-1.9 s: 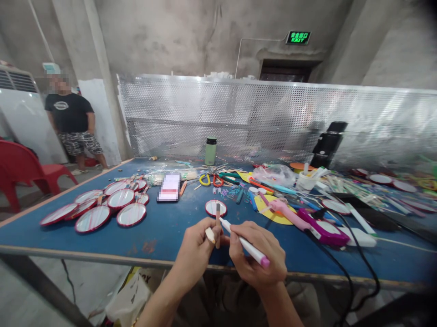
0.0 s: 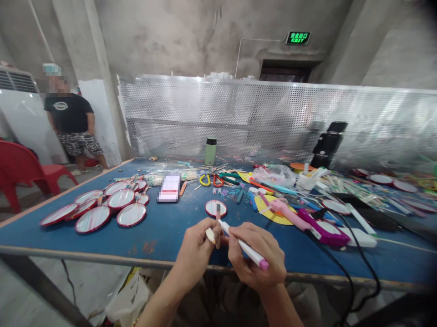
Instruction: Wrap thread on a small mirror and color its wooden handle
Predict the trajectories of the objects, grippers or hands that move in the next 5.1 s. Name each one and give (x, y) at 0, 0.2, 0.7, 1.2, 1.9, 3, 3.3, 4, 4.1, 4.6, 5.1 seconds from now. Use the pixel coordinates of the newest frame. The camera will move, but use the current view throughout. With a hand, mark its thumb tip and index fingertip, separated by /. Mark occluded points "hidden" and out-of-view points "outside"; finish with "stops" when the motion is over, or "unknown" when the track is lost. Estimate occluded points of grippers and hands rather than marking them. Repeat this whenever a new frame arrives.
white marker with pink end: (244, 246) (243, 245) (248, 246) (244, 245) (280, 238) (246, 197) stops
blue marker: (253, 201) (253, 201) (253, 201) (253, 201) (253, 201) (253, 201) (253, 201) (253, 202) (253, 202) (269, 168) (253, 203)
right hand: (235, 234)/(231, 233) (233, 234)/(229, 233) (237, 233)/(233, 233) (236, 234)/(232, 234) (280, 234)/(267, 225) (262, 180)/(254, 182) (266, 185)/(269, 191) (255, 197)/(250, 203) (254, 199)/(250, 204) (266, 174)/(267, 174) (238, 200)/(237, 196)

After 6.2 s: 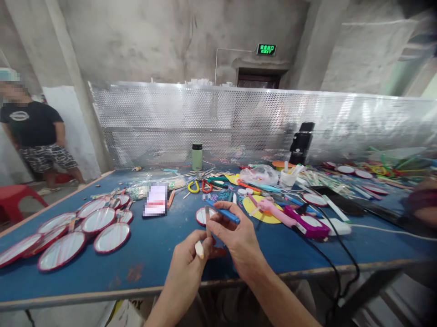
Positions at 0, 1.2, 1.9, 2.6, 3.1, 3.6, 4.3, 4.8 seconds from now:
blue marker: (228, 215) (245, 249) (235, 251) (235, 252) (233, 253) (234, 253) (232, 255) (231, 255)
left hand: (215, 236)/(218, 246) (214, 237)/(215, 254) (210, 238)/(213, 254) (211, 237)/(213, 253) (210, 237)/(213, 253) (211, 238)/(213, 254) stops
right hand: (208, 220)/(216, 208) (233, 242)/(229, 237) (225, 243)/(221, 240) (225, 244)/(221, 240) (224, 244)/(221, 241) (225, 244)/(221, 240) (223, 246)/(219, 243) (222, 246)/(217, 242)

